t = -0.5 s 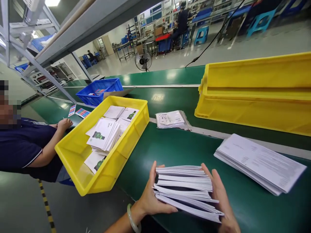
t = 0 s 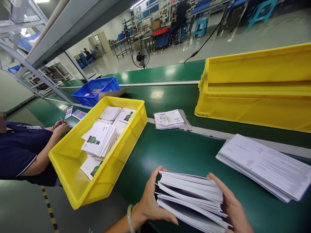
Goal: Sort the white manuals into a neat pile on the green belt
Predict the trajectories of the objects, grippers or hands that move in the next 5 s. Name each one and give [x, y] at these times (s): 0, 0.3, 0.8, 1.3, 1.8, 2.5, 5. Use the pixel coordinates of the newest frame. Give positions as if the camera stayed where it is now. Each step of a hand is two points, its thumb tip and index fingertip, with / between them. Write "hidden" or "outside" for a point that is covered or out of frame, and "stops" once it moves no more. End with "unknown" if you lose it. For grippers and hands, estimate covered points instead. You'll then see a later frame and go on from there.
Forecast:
thick stack of white manuals: [190, 199] [191, 205] [194, 208] [193, 210] [194, 212] [193, 212] [186, 203]
left hand: [177, 231]/[161, 167] [175, 226]/[160, 170] [178, 219]/[164, 172] [174, 208]/[163, 173] [177, 216]/[166, 177] [174, 208]/[165, 181] [164, 195]/[161, 180]

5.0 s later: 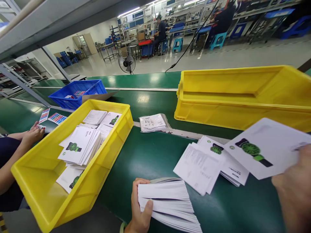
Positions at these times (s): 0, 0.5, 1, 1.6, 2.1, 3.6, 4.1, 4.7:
white manual with green watch cover: hidden [179, 153] [227, 158] hidden hidden hidden hidden hidden
white manual with green watch cover: [197, 168] [197, 168] [208, 166] [223, 163] [185, 169] hidden [202, 162] [202, 162]
white manual with green watch cover: [212, 183] [212, 183] [212, 183] [212, 183] [212, 183] [212, 183] [186, 175] [183, 152]
left hand: [148, 199]/[146, 184] [149, 201]/[139, 174] [151, 201]/[149, 185] [152, 204]/[149, 184] [153, 206]/[150, 188] [155, 212]/[143, 176] [154, 212]/[150, 186] [154, 214]/[145, 177]

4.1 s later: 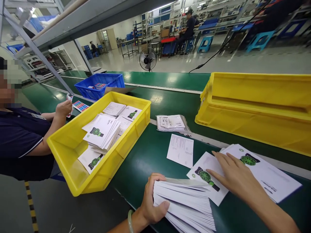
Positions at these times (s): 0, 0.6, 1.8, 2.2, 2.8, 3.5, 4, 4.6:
thick stack of white manuals: [184, 205] [184, 204] [182, 201] [181, 193] [182, 201] [181, 197] [182, 200] [181, 202]
white manual with green watch cover: [209, 178] [217, 152] hidden hidden hidden hidden hidden hidden
left hand: [168, 205]/[164, 181] [169, 206]/[159, 171] outside/[150, 163] outside/[150, 166] [166, 225]/[154, 163] [160, 212]/[150, 160] [159, 211]/[151, 163] [161, 214]/[153, 163]
right hand: [205, 166]/[209, 152] [236, 162]/[229, 158] [222, 184]/[196, 165] unknown

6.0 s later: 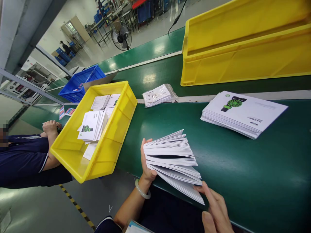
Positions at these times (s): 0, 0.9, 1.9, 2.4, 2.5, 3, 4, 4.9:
right hand: [204, 208]/[203, 184] [206, 202]/[203, 178] [205, 202]/[197, 182] [206, 195]/[202, 170] [207, 195]/[201, 171] [208, 190]/[202, 167] [209, 193]/[200, 172] [212, 187]/[196, 167]

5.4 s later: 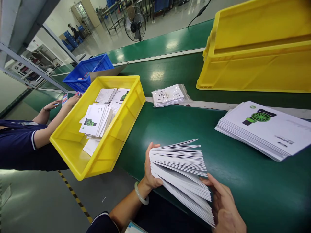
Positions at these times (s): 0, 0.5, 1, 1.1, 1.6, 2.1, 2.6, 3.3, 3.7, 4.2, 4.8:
right hand: [220, 205]/[209, 177] [222, 201]/[207, 171] [220, 198]/[207, 168] [221, 200]/[206, 171] [216, 201]/[205, 177] [220, 199]/[207, 171] [220, 197]/[205, 176] [218, 189]/[207, 170] [222, 190]/[205, 170] [214, 185]/[205, 162] [224, 188]/[205, 168]

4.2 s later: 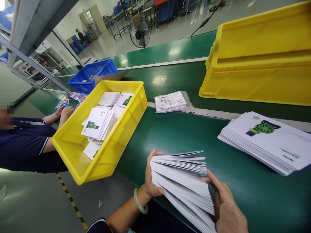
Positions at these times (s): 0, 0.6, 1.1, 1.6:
right hand: [217, 197]/[208, 172] [228, 201]/[208, 178] [225, 195]/[206, 177] [221, 188]/[207, 175]

